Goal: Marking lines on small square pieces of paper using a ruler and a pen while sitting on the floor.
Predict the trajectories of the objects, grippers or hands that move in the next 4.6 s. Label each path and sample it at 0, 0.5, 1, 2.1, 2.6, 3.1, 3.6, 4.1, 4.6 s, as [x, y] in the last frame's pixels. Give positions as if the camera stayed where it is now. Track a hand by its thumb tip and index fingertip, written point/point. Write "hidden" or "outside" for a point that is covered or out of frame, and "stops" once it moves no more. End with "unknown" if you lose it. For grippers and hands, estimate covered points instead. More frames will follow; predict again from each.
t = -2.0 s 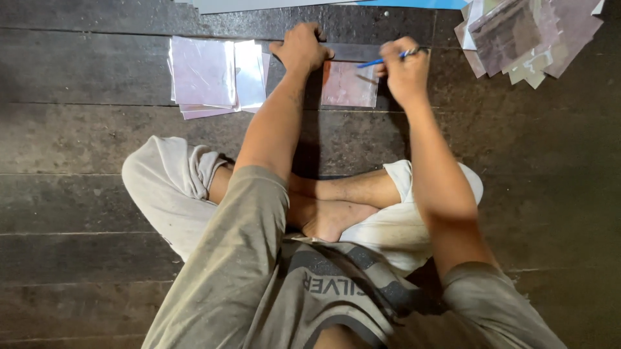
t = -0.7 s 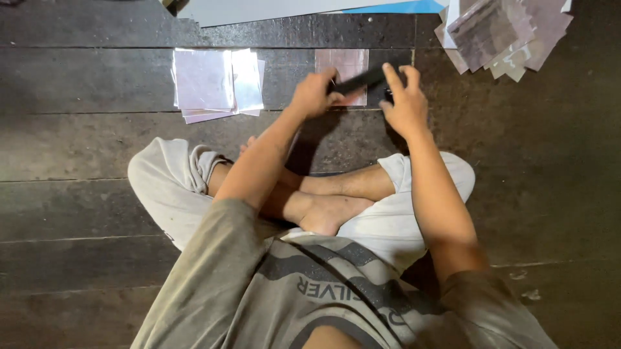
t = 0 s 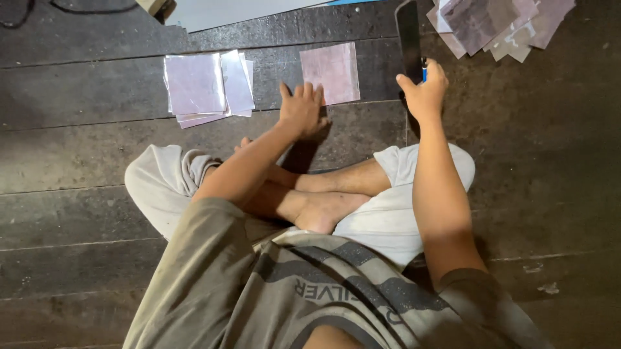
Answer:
blue pen: [425, 73] [419, 73] [417, 71] [414, 72] [413, 70] [395, 66] [382, 45] [380, 40] [335, 48]
dark metal ruler: [410, 48] [400, 52] [399, 50] [395, 50] [393, 47] [353, 54] [340, 37] stops
pinkish square sheet: [330, 75] [333, 76] [344, 75] [332, 79] [329, 67] stops
left hand: [327, 118]/[316, 83] [335, 101]/[319, 40] [334, 96]/[327, 34] [315, 112]/[305, 103] [337, 94]/[326, 62] [328, 74]/[302, 54] [329, 69]/[303, 48] [310, 35]/[294, 27] [311, 39]/[295, 30]
right hand: [402, 79]/[417, 64] [396, 81]/[412, 63] [395, 78]/[411, 61] [391, 78]/[404, 64] [390, 76]/[403, 60] [368, 67]/[363, 44] [352, 44]/[346, 31] [354, 41]/[348, 20] [333, 48]/[341, 46]

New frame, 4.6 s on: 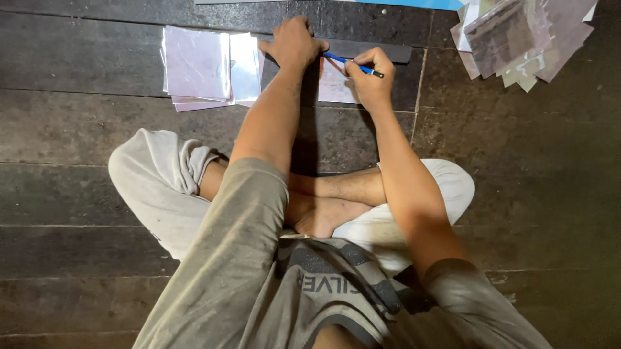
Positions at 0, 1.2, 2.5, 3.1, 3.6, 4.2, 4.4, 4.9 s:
blue pen: [353, 65] [428, 139] hidden hidden hidden [418, 132] [406, 107] [390, 81]
dark metal ruler: [353, 50] [367, 96] [412, 98] [409, 96] [407, 92] [381, 98] [364, 87] [344, 64]
pinkish square sheet: [343, 78] [343, 78] [329, 95] [336, 92] stops
left hand: [325, 47]/[310, 33] [328, 98]/[326, 98] [355, 99]/[329, 64] [362, 120]/[349, 80] [342, 119]/[347, 78] [345, 98]/[306, 40] [344, 96]/[306, 41] [321, 62]/[307, 51]
right hand: [351, 65]/[360, 64] [412, 123]/[413, 96] [405, 118]/[423, 107] [402, 118]/[420, 105] [402, 117]/[418, 102] [387, 116]/[395, 94] [374, 99]/[375, 75] [354, 75]/[353, 55]

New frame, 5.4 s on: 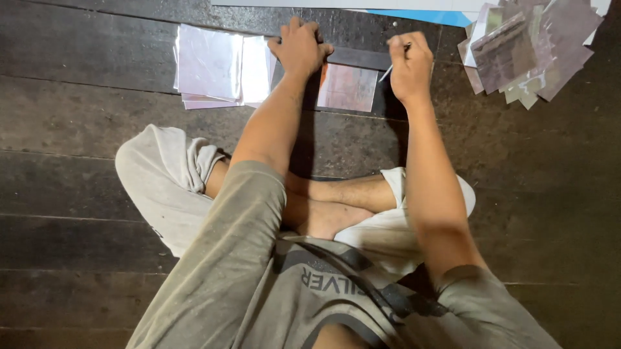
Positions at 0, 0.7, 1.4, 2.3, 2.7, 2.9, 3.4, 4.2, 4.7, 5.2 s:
blue pen: [392, 66] [354, 71] [435, 120] [438, 136] [421, 154] [431, 167] [449, 185] [458, 134] [405, 113] [391, 119]
dark metal ruler: [357, 58] [355, 54] [361, 64] [400, 164] [400, 164] [400, 164] [400, 164] [400, 164] [394, 155] [372, 127]
pinkish square sheet: [349, 83] [349, 83] [349, 83] [352, 91] [399, 100] [423, 122] [453, 151] [503, 87] [525, 71] [525, 71]
left hand: [330, 48]/[317, 42] [330, 48]/[316, 40] [334, 72]/[320, 50] [343, 86]/[318, 47] [360, 94]/[351, 85] [380, 114]/[366, 102] [396, 135]/[385, 114] [311, 121]/[296, 106] [279, 87]/[227, 57] [253, 79]/[202, 57]
right hand: [395, 41]/[388, 45] [352, 68]/[361, 72] [447, 110]/[447, 109] [433, 109]/[442, 103] [417, 127]/[428, 115] [433, 140]/[450, 130] [453, 160]/[480, 137] [488, 101]/[492, 107] [394, 133]/[399, 101] [384, 133]/[390, 114]

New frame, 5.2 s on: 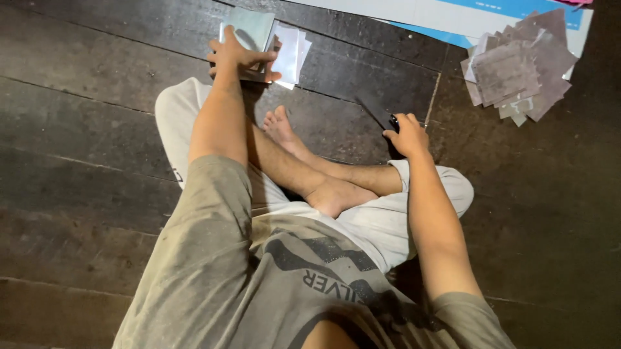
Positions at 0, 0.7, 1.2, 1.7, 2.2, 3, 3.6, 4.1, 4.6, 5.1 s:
blue pen: [396, 122] [404, 124] [423, 122] [421, 123] [424, 124] [417, 121] [414, 95] [416, 84] [423, 73] [386, 69]
dark metal ruler: [378, 120] [394, 122] [427, 102] [447, 111] [442, 108] [423, 106] [405, 72] [401, 60] [391, 58] [389, 55]
pinkish square sheet: [247, 36] [260, 37] [370, 91] [378, 92] [369, 94] [373, 88] stops
left hand: [274, 59]/[229, 28] [243, 51]/[233, 34] [349, 100]/[341, 69] [357, 110]/[355, 80] [343, 117]/[351, 82] [353, 116]/[353, 67] [355, 113]/[360, 62] [362, 59]/[354, 53] [359, 58]/[354, 43] [357, 57]/[351, 43]
right hand: [387, 134]/[395, 118] [392, 131]/[404, 121] [400, 121]/[420, 116] [401, 122]/[417, 118] [404, 124]/[420, 117] [404, 122]/[416, 106] [392, 84]/[393, 68] [394, 76]/[396, 59] [434, 54]/[421, 62] [381, 64]/[386, 69]

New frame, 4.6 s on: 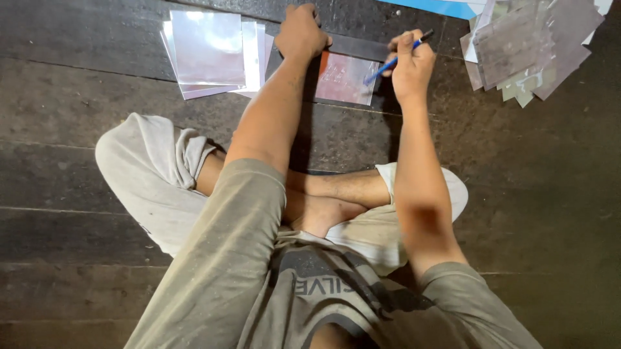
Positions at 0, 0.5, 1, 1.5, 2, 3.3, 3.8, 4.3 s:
blue pen: [398, 58] [355, 56] [364, 64] [437, 106] [419, 127] [418, 105] [408, 98] [403, 102]
dark metal ruler: [357, 47] [355, 47] [360, 45] [362, 64] [381, 100] [412, 84] [367, 76] [368, 71]
pinkish square sheet: [347, 75] [347, 75] [347, 75] [347, 75] [347, 75] [351, 77] [355, 85] [355, 85]
left hand: [325, 43]/[317, 26] [323, 42]/[314, 26] [323, 40]/[310, 26] [325, 74]/[319, 43] [350, 77]/[349, 61] [346, 103]/[334, 67] [350, 94]/[330, 59] [354, 88]/[331, 55]
right hand: [407, 35]/[394, 44] [348, 51]/[355, 56] [360, 58]/[367, 66] [437, 101]/[448, 83] [394, 118]/[403, 100] [399, 101]/[420, 85] [379, 90]/[383, 70] [354, 116]/[375, 63]

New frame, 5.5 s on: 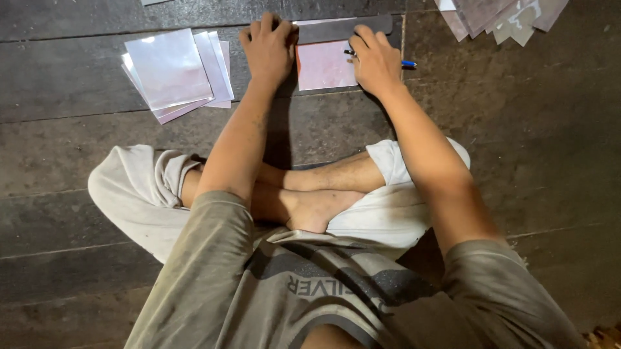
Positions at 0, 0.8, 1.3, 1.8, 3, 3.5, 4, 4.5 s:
blue pen: [382, 59] [324, 42] [359, 38] [397, 79] [413, 63] [403, 73] [377, 38] [353, 42]
dark metal ruler: [337, 30] [330, 24] [334, 22] [354, 48] [402, 42] [353, 48] [334, 25] [329, 25]
left hand: [292, 35]/[290, 29] [291, 24]/[279, 19] [292, 21]/[280, 12] [318, 69]/[314, 54] [328, 85]/[308, 56] [319, 76]/[296, 32] [320, 68]/[287, 25] [292, 33]/[275, 15]
right hand: [356, 54]/[353, 41] [318, 42]/[326, 42] [354, 33]/[357, 35] [396, 72]/[385, 54] [392, 66]/[403, 49] [371, 70]/[370, 43] [344, 32]/[335, 18] [341, 25]/[352, 39]

